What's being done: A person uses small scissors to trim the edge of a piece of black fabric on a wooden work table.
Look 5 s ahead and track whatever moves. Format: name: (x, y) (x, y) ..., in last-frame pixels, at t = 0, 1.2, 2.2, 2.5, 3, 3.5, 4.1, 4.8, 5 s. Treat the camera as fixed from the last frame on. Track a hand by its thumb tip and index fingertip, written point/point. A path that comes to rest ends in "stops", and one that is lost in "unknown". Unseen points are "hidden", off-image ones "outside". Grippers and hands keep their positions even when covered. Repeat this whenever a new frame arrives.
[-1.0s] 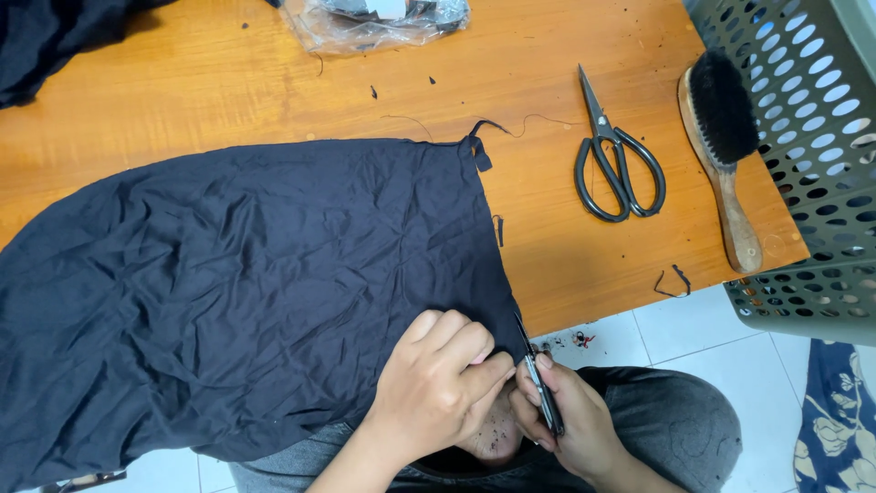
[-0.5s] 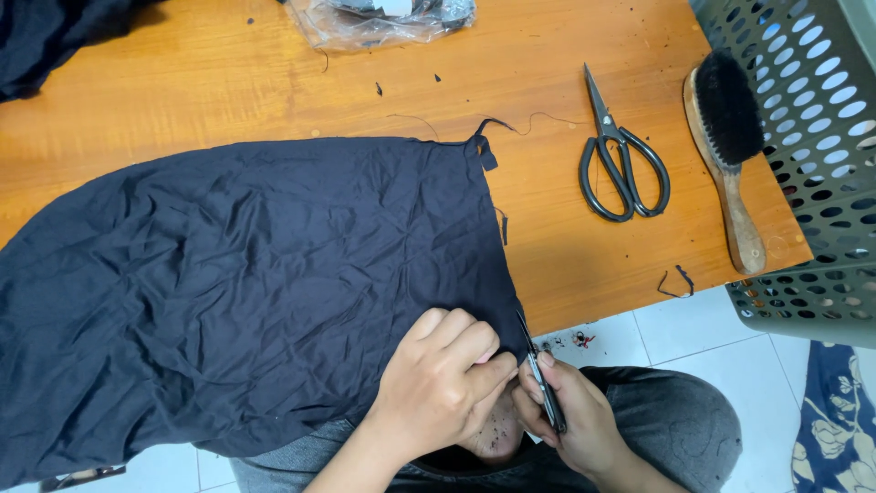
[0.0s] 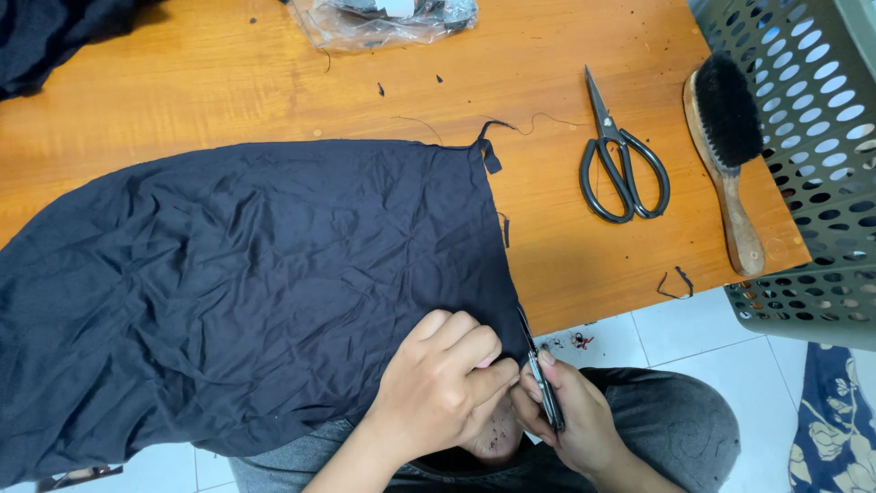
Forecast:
left hand: (517, 367)/(503, 368) (518, 369)/(503, 372) (514, 377)/(503, 383) (517, 381)/(500, 389) (515, 384)/(502, 393) (519, 386)/(506, 395) (519, 396)/(509, 398) (524, 405)/(506, 409) (522, 406)/(508, 411)
right hand: (544, 355)/(536, 403) (542, 357)/(536, 405) (539, 355)/(542, 405) (538, 350)/(541, 401) (539, 350)/(539, 399) (536, 350)/(544, 405) (534, 345)/(532, 390) stops

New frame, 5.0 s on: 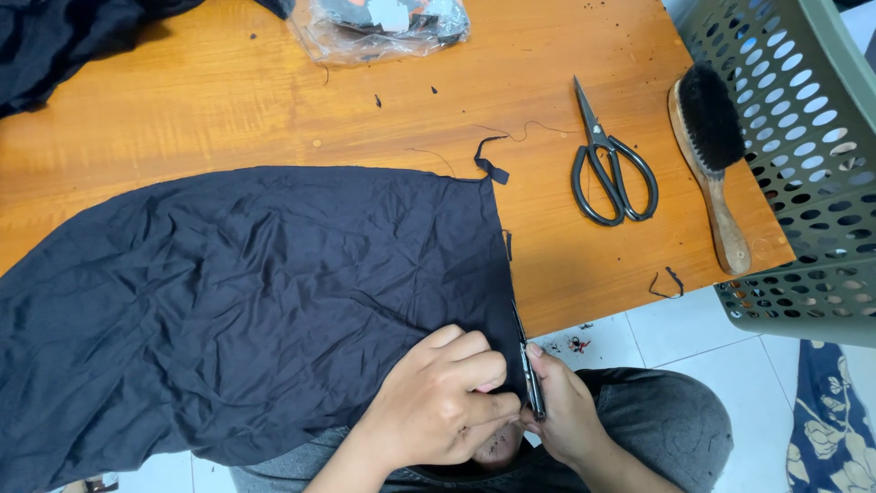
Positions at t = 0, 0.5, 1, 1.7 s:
small black thread snips: (528, 373) (527, 370) (605, 361) (692, 332)
large black fabric piece: (263, 314) (260, 317) (254, 323) (297, 298)
thin black fabric strip: hidden hidden (571, 297) (689, 283)
left hand: (521, 406)/(508, 411) (523, 407)/(503, 415) (522, 411)/(502, 417) (522, 381)/(523, 362)
right hand: (531, 346)/(533, 388) (529, 345)/(536, 386) (610, 341)/(597, 385) (699, 329)/(677, 326)

